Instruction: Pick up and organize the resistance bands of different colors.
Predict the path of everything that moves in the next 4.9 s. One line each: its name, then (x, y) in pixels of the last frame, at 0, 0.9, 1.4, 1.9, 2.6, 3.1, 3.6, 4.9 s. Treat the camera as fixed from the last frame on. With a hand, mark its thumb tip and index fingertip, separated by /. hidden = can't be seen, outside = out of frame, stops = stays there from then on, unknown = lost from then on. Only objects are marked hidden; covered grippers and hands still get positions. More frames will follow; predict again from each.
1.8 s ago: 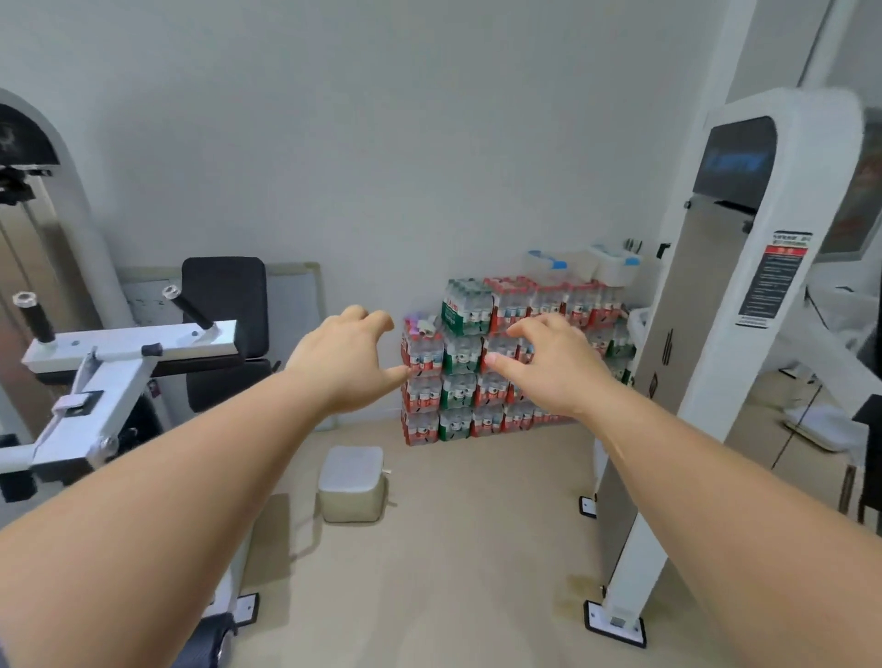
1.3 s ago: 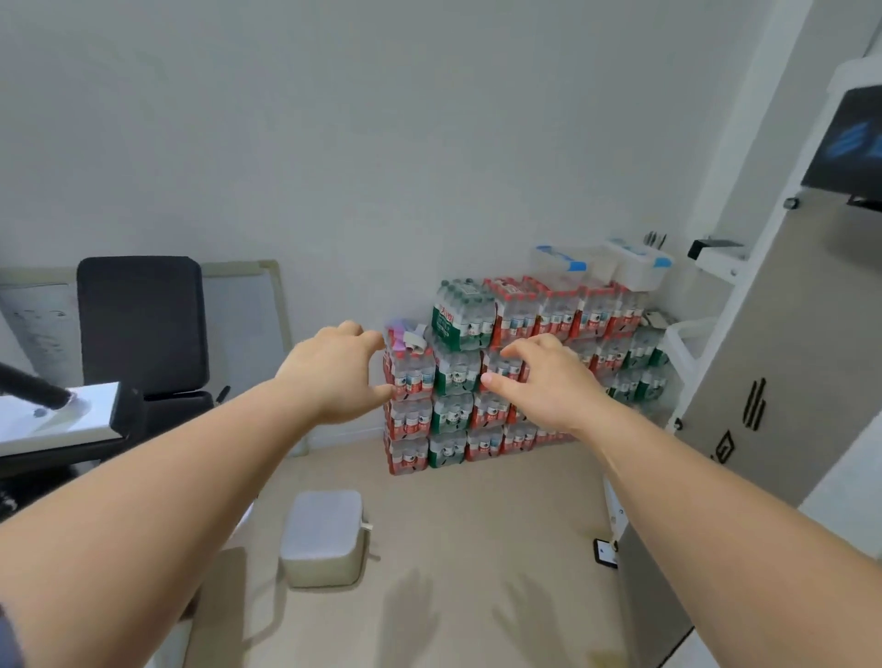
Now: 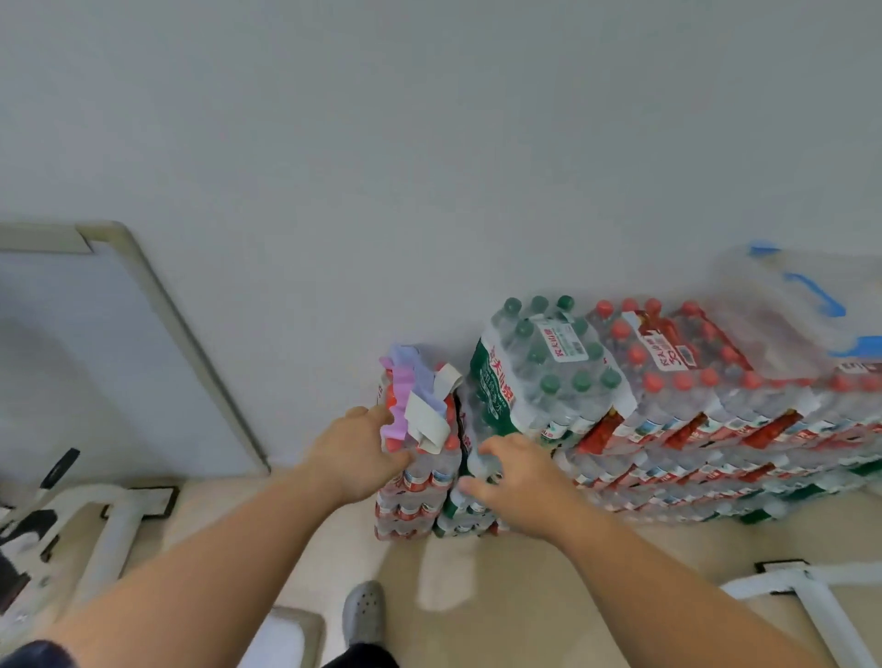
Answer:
blue resistance band: (418, 375) (418, 375) (426, 369) (435, 310) (512, 317) (596, 315) (589, 350) (556, 328)
off-white resistance band: (429, 416) (429, 416) (429, 416) (429, 416) (429, 416) (429, 416) (429, 416) (433, 398)
left hand: (412, 450)/(395, 423) (424, 433)/(419, 406) (419, 452)/(414, 420) (445, 321)/(431, 286) (538, 275)/(534, 281) (598, 290)/(612, 290) (589, 316)/(595, 309) (437, 370)/(421, 370)
right hand: (460, 475)/(477, 445) (447, 412)/(432, 405) (445, 384)/(442, 385) (446, 289)/(434, 271) (541, 261)/(544, 250) (609, 279)/(614, 285) (588, 309)/(586, 309) (454, 341)/(447, 350)

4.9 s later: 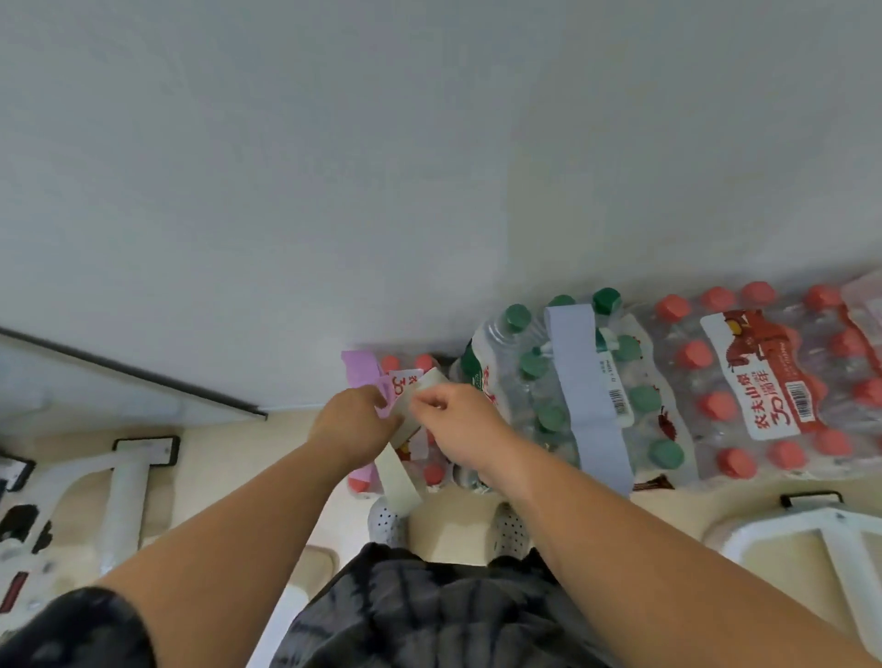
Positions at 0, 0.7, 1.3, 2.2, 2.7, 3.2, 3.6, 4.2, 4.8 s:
off-white resistance band: (401, 441) (411, 434) (439, 422) (821, 451) (743, 411) (746, 397) stops
pink resistance band: (362, 375) (362, 375) (362, 375) (362, 375) (362, 375) (362, 375) (372, 438) (382, 419) (369, 399)
left hand: (401, 413)/(382, 402) (388, 418)/(388, 424) (423, 433)/(426, 431) (836, 498)/(840, 488) (791, 445)/(761, 378) (694, 404)/(690, 388) (390, 389)/(389, 390) (348, 385)/(345, 378) (340, 375)/(364, 397)
right hand: (415, 402)/(406, 410) (436, 391)/(436, 388) (440, 389)/(460, 398) outside (748, 318)/(731, 282) (712, 313)/(710, 300) (444, 364)/(443, 360) (387, 390)/(385, 391) (359, 406)/(359, 377)

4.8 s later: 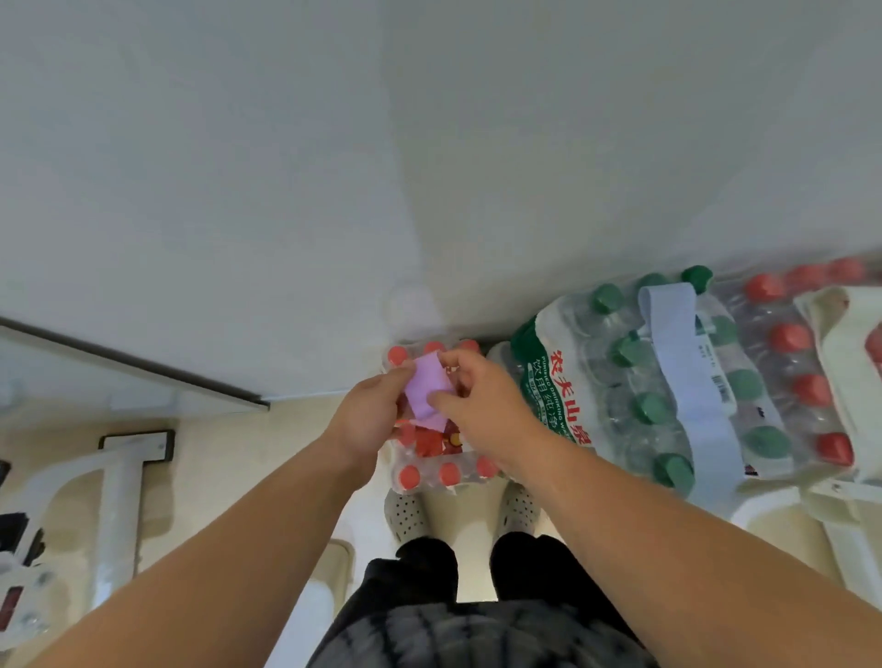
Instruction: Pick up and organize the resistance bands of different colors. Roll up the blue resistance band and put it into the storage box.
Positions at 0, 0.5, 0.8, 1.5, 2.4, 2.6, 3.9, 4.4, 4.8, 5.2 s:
blue resistance band: (693, 393) (693, 393) (693, 393) (693, 393) (693, 393) (700, 406) outside outside outside outside
pink resistance band: (427, 390) (580, 415) (780, 419) (758, 409) (787, 441) stops
left hand: (411, 365)/(438, 388) (572, 340)/(547, 308) (831, 341)/(827, 302) (736, 274)/(746, 279) (661, 313)/(624, 268) (651, 301)/(634, 288) outside outside outside outside
right hand: (430, 399)/(427, 367) (635, 439)/(638, 377) (856, 499)/(840, 432) (797, 455)/(775, 430) (710, 364)/(688, 321) (707, 348)/(685, 315) outside outside outside outside

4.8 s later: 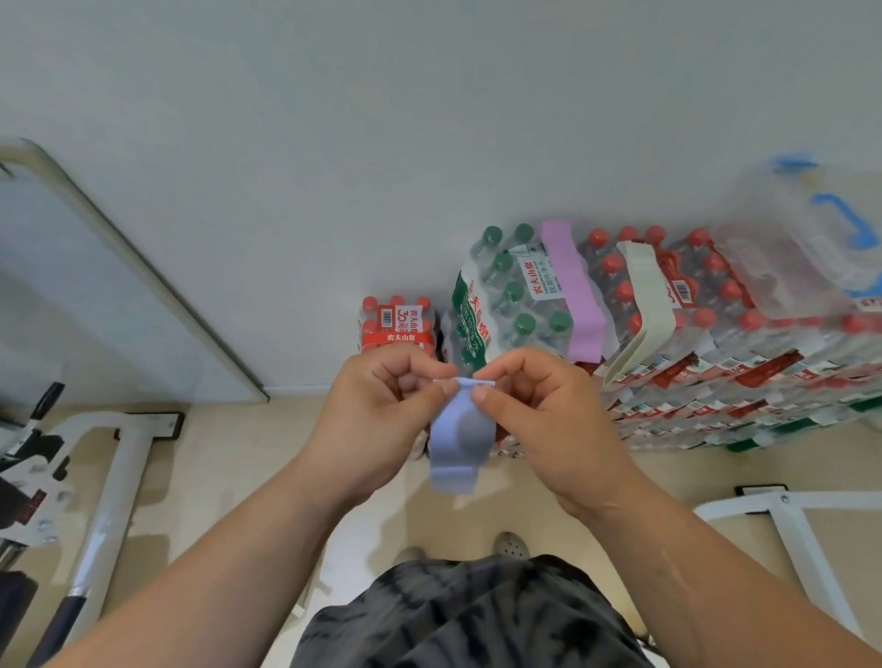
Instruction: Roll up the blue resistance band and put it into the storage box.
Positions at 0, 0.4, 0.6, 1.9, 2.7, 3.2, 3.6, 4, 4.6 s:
blue resistance band: (460, 431) (449, 431) (451, 420) (441, 423) (444, 420) (451, 413) (441, 415) (451, 410) (476, 404)
left hand: (448, 376)/(455, 377) (434, 379)/(440, 378) (433, 380)/(436, 379) (438, 373)/(436, 368) (445, 363)/(448, 363) (439, 364)/(448, 362) (437, 371)/(445, 366) (439, 371)/(448, 357) (477, 359)/(484, 349)
right hand: (473, 389)/(473, 387) (464, 388)/(460, 376) (465, 378)/(460, 370) (457, 376)/(456, 357) (459, 375)/(458, 372) (462, 372)/(456, 364) (460, 373)/(456, 367) (456, 365)/(457, 351) (491, 359)/(494, 349)

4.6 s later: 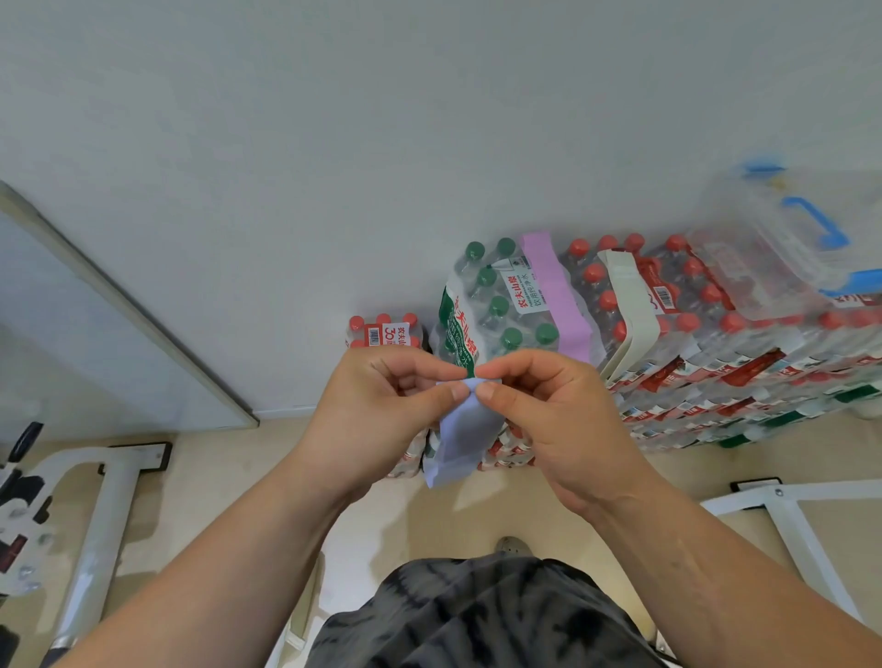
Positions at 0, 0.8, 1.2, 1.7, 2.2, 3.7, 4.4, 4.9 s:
blue resistance band: (463, 431) (686, 358) (759, 342) (752, 327) (729, 314) (741, 306) (747, 304) (750, 299)
left hand: (462, 385)/(468, 375) (663, 323)/(679, 304) (727, 298)/(745, 286) (710, 291)/(750, 270) (689, 274)/(710, 255) (710, 272)/(736, 248) (721, 266)/(739, 251) (713, 275)/(748, 250)
right hand: (476, 384)/(477, 376) (688, 321)/(693, 284) (755, 287)/(750, 273) (742, 283)/(757, 264) (722, 281)/(740, 241) (751, 257)/(732, 250) (743, 266)/(747, 252) (747, 264)/(761, 243)

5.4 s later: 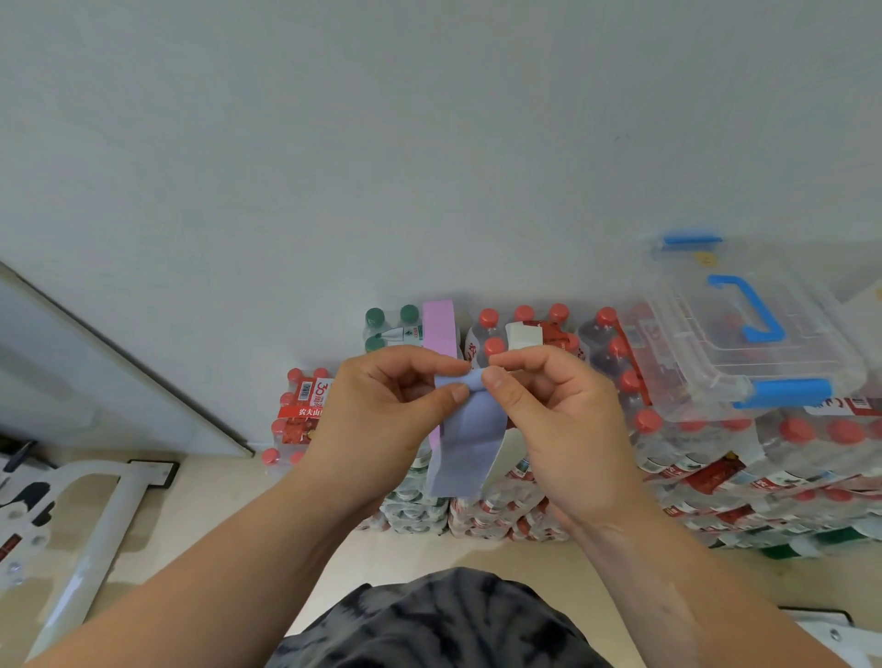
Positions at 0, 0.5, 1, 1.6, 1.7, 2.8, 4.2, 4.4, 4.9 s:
blue resistance band: (467, 430) (477, 427) (480, 420) (476, 419) (463, 404) (483, 427) (498, 442) (514, 447) (511, 419)
left hand: (461, 387)/(470, 364) (465, 381)/(472, 356) (460, 377)/(468, 358) (455, 376)/(466, 364) (437, 362)/(447, 351) (456, 379)/(468, 370) (481, 406)/(491, 391) (493, 409)/(503, 386) (488, 394)/(506, 379)
right hand: (492, 372)/(488, 363) (493, 374)/(498, 361) (495, 377)/(491, 349) (481, 396)/(470, 371) (467, 404)/(458, 407) (481, 396)/(491, 363) (499, 408)/(510, 373) (505, 389)/(517, 365) (519, 374)/(525, 360)

